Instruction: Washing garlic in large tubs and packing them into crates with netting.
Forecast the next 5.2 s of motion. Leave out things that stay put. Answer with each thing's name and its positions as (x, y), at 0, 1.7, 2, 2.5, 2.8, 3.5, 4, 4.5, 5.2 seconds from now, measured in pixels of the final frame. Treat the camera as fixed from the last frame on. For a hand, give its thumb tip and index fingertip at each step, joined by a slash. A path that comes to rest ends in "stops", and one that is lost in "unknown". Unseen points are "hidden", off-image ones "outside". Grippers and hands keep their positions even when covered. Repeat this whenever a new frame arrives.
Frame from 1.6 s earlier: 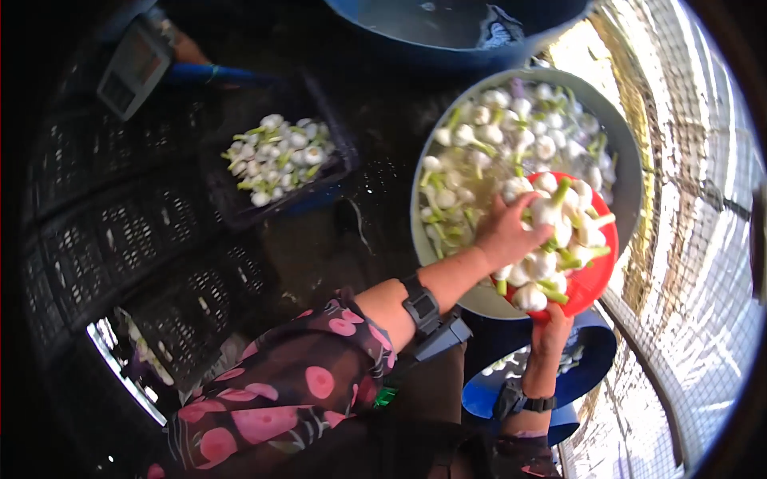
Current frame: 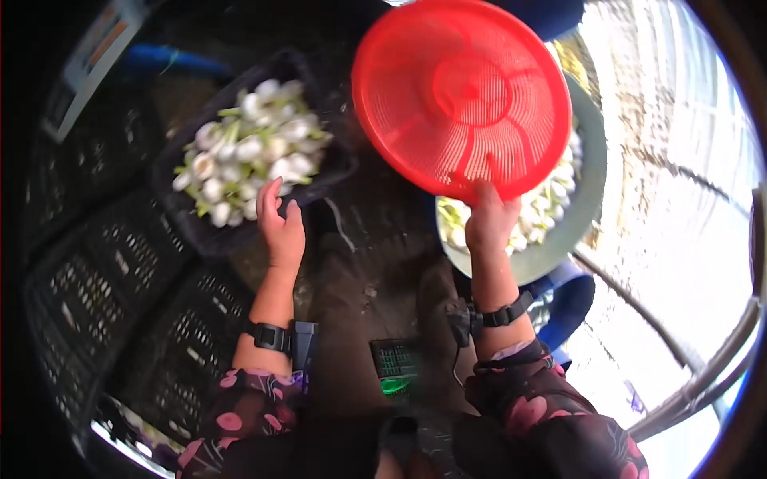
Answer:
red plastic colander: (461, 98) (540, 194) (397, 117) (241, 145) (284, 84) (541, 126) (566, 211) (551, 210) (566, 190)
heap of garlic bulbs: hidden (528, 182) (366, 121) (216, 206) (235, 162) hidden hidden hidden hidden
left hand: (294, 202)/(281, 178) (564, 199)/(541, 161) (376, 140)/(336, 108) (227, 218)/(214, 204) (213, 202)/(195, 182) (314, 251)/(308, 231) (435, 271)/(430, 245) (449, 265)/(441, 236) (416, 289)/(407, 269)
right hand: (483, 179)/(493, 158) (562, 262)/(565, 231) (450, 194)/(449, 157) (293, 146)/(256, 127) (327, 97)/(325, 55) (543, 194)/(541, 176) (553, 249)/(549, 244) (547, 249)/(542, 243) (423, 195)/(425, 181)

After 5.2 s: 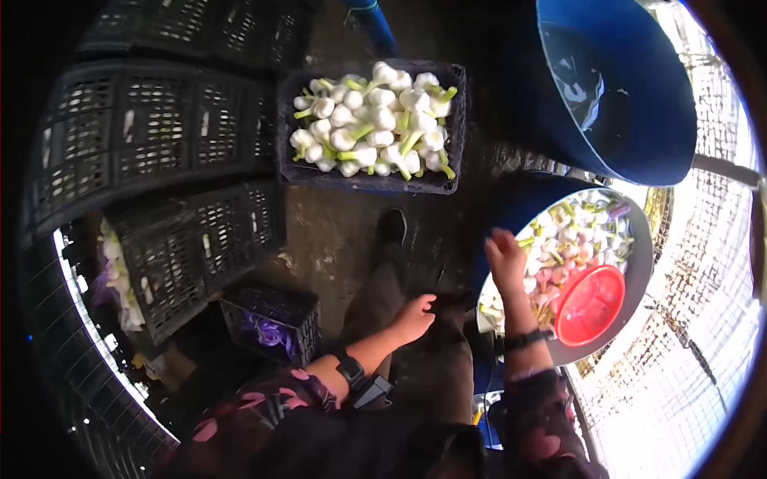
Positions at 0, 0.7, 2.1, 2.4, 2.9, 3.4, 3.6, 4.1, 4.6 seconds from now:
left hand: (433, 315)/(435, 295) (369, 266)/(372, 250) (440, 301)/(437, 285) (481, 293)/(487, 277) (470, 301)/(474, 289) (471, 298)/(474, 282) (469, 292)/(469, 275) (420, 286)/(417, 268) (355, 277)/(359, 261)
right hand: (489, 243)/(497, 235) (533, 241)/(537, 242) (526, 216)/(532, 195) (524, 216)/(532, 195) (525, 215)/(532, 195) (525, 213)/(531, 193) (526, 216)/(531, 197) (523, 214)/(540, 196) (529, 222)/(547, 209)

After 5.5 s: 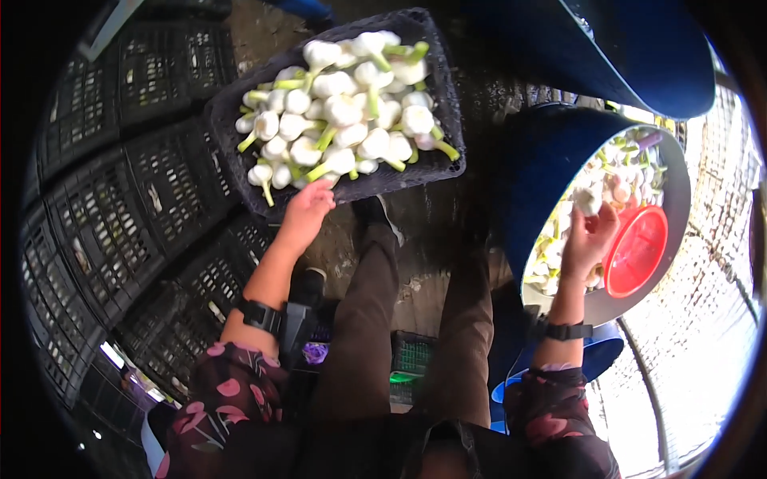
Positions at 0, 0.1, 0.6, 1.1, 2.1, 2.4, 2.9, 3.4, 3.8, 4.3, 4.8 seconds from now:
white garlic bulb: (587, 201) (524, 182) (408, 173) (369, 166) (369, 166) (369, 166) hidden hidden hidden hidden hidden
purple mesh net bag: (339, 114) (339, 114) (339, 114) (339, 114) (339, 114) (339, 114) (353, 130) (299, 119) (335, 114) (341, 110) (317, 102)
left hand: (329, 201)/(332, 183) (329, 198)/(332, 180) (303, 190)/(300, 192) (300, 172)/(298, 170) (245, 140)/(243, 128) (262, 176)/(277, 171) (260, 206)/(264, 208) (193, 148)/(202, 153) (198, 119)/(213, 130) (222, 100)/(226, 101) (210, 127)/(218, 127)
right hand: (572, 203)/(592, 199) (515, 195)/(538, 178) (420, 174)/(436, 166) (379, 123)/(390, 94) (392, 74)/(417, 40) (394, 82)/(404, 41) (511, 133)/(496, 128) (470, 80)/(475, 88) (476, 7)/(478, 27) (448, 1)/(447, 8) (482, 52)/(478, 62)

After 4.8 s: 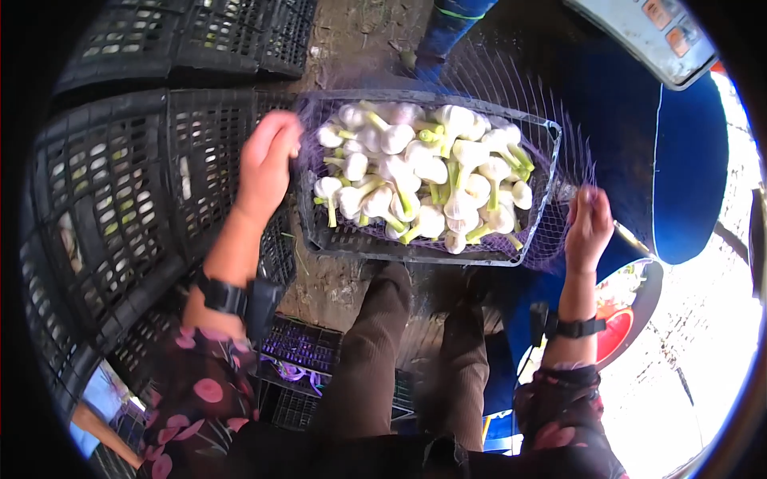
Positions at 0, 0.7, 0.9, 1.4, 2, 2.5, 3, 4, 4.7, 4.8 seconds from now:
purple mesh net bag: (437, 168) (421, 184) (408, 198) (408, 198) (408, 198) (408, 198) (408, 198) (423, 179) (425, 179) (418, 180)
green tying string: hidden hidden hidden hidden (300, 376) (339, 392) (397, 378) (508, 128) (485, 180) (482, 210)
left hand: (288, 127)/(296, 130) (365, 379)/(362, 372) (359, 392)/(361, 390) (370, 400)/(372, 395) (354, 405)/(356, 399) (312, 384)/(318, 383) (412, 390)/(414, 385) (433, 184)/(468, 217) (474, 212)/(484, 192) (458, 197)/(476, 192)
right hand: (582, 189)/(574, 194) (546, 237)/(554, 218) (437, 303)/(432, 292) (301, 363)/(287, 356) (298, 374)/(294, 371) (365, 399)/(365, 397) (418, 375)/(411, 365) (480, 147)/(498, 135) (466, 202)/(469, 201) (463, 227)/(464, 226)

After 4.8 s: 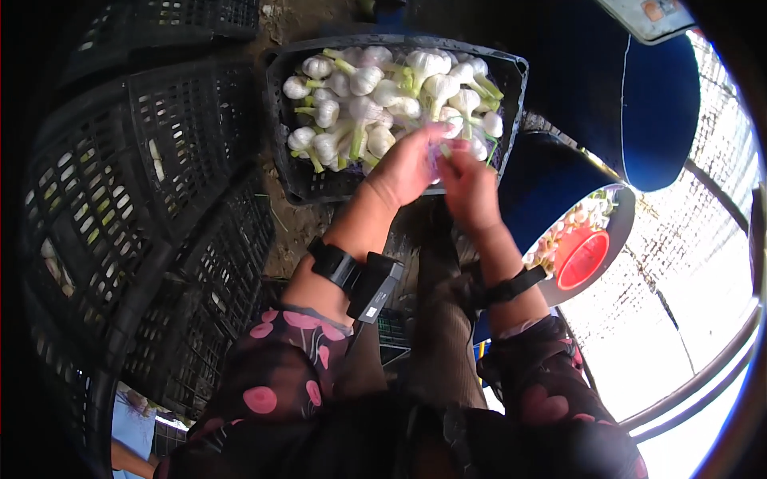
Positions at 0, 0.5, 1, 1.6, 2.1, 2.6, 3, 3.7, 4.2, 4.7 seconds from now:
green tying string: (461, 144) (543, 193) (430, 119) (462, 163) (448, 223) (472, 172) (478, 165) (510, 156) (493, 146) (479, 159)
left hand: (439, 133)/(454, 127) (452, 137)/(453, 139) (466, 191)/(469, 189) (469, 143)/(477, 147) (458, 140)/(455, 151) (458, 143)/(452, 156) (459, 142)/(452, 155) (459, 144)/(457, 161) (461, 148)/(474, 160) (464, 142)/(464, 159)
right hand: (445, 160)/(445, 159) (542, 172)/(527, 187) (442, 144)/(450, 145) (467, 188)/(465, 183) (471, 232)/(479, 236) (481, 167)/(487, 177) (522, 147)/(519, 161) (542, 154)/(541, 159) (520, 145)/(524, 142) (473, 92)/(469, 97)

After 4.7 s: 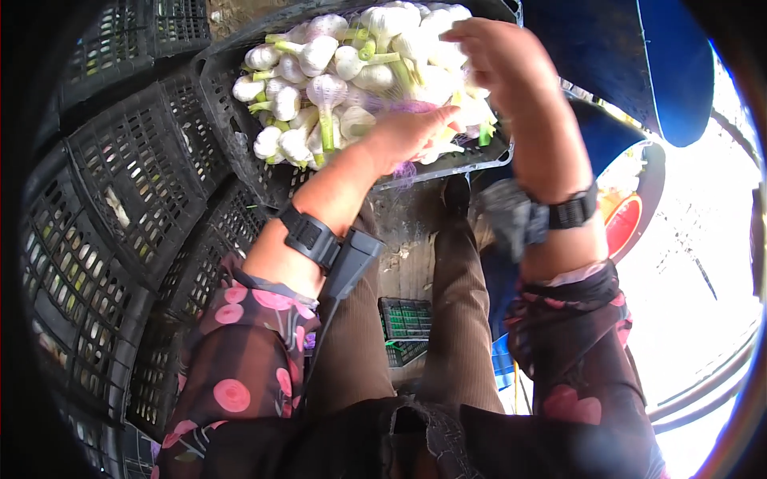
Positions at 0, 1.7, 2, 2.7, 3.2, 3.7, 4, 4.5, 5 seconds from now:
purple mesh net bag: (369, 96) (372, 94) (352, 93) (364, 98) (359, 96) (390, 87) (369, 93) stops
green tying string: (482, 126) (482, 108) (435, 131) (322, 200) (365, 151) (365, 173) (474, 124) (446, 120) (440, 116)
left hand: (458, 107)/(463, 128) (444, 109)/(448, 123) (413, 98)/(414, 112) (414, 106)/(414, 107) (408, 111)/(418, 125) (430, 102)/(442, 103) (420, 106)/(426, 122) (421, 107)/(420, 125) (429, 106)/(408, 132)
right hand: (457, 41)/(453, 49) (501, 104)/(507, 114) (319, 92)/(321, 90) (419, 150)/(397, 143) (366, 225)/(365, 220) (448, 142)/(439, 145) (538, 124)/(526, 140) (454, 126)/(454, 121) (455, 114)/(459, 108)

